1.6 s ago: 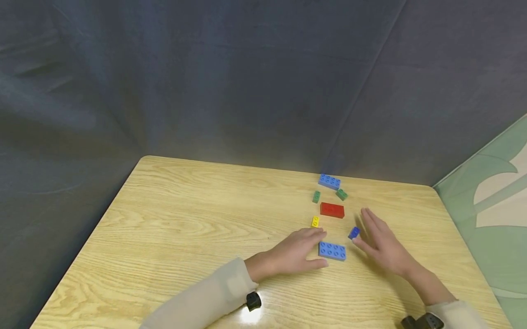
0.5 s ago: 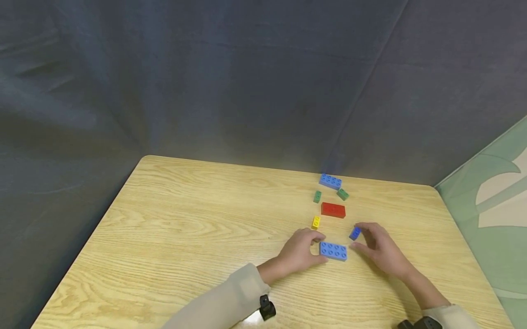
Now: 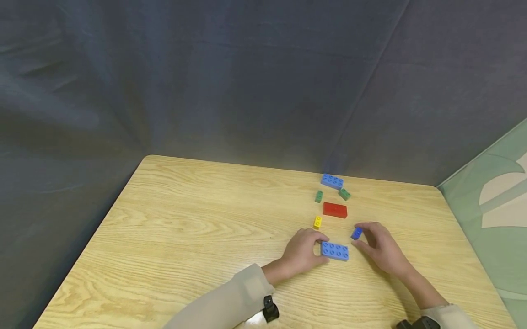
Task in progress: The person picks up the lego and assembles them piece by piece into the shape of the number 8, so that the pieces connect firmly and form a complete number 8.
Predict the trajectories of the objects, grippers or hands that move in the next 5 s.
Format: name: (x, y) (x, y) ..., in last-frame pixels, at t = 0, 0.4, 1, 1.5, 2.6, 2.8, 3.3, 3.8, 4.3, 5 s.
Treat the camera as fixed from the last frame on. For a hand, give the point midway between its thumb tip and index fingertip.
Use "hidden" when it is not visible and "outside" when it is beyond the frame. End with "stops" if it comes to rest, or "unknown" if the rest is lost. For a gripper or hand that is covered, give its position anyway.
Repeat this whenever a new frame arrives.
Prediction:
small dark blue lego brick: (357, 233) (357, 232) (359, 234) (357, 238) (349, 248) stops
right hand: (361, 234) (362, 232) (364, 235) (363, 240) (352, 249) (352, 250) (350, 251) stops

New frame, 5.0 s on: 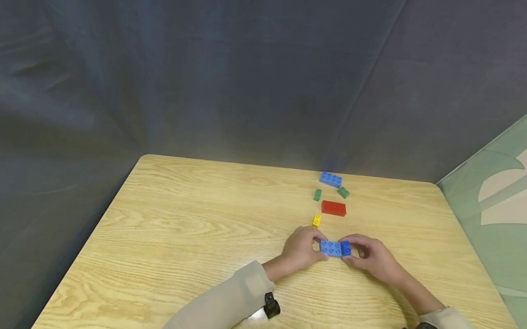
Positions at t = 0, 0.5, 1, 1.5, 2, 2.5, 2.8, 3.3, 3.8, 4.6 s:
left hand: (334, 250) (333, 247) (331, 221) (326, 213) stops

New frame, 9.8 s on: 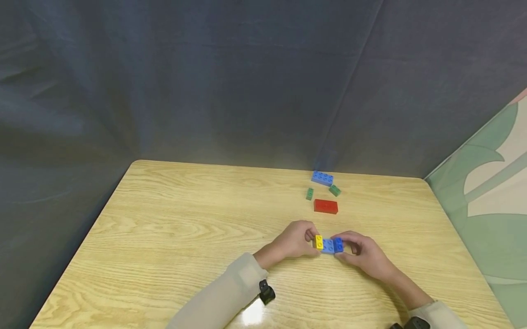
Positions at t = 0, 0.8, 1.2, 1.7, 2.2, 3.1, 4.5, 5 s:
right hand: (340, 247) (345, 242) (349, 228) (348, 213) (336, 204) (332, 206) (335, 207) (341, 210)

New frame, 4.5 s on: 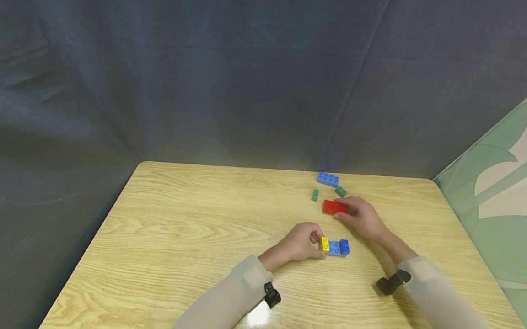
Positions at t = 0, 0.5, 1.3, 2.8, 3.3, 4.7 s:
long red lego brick: (335, 207) (341, 209) (346, 223) (337, 243) stops
right hand: (341, 208) (347, 212) (352, 226) (343, 244) stops

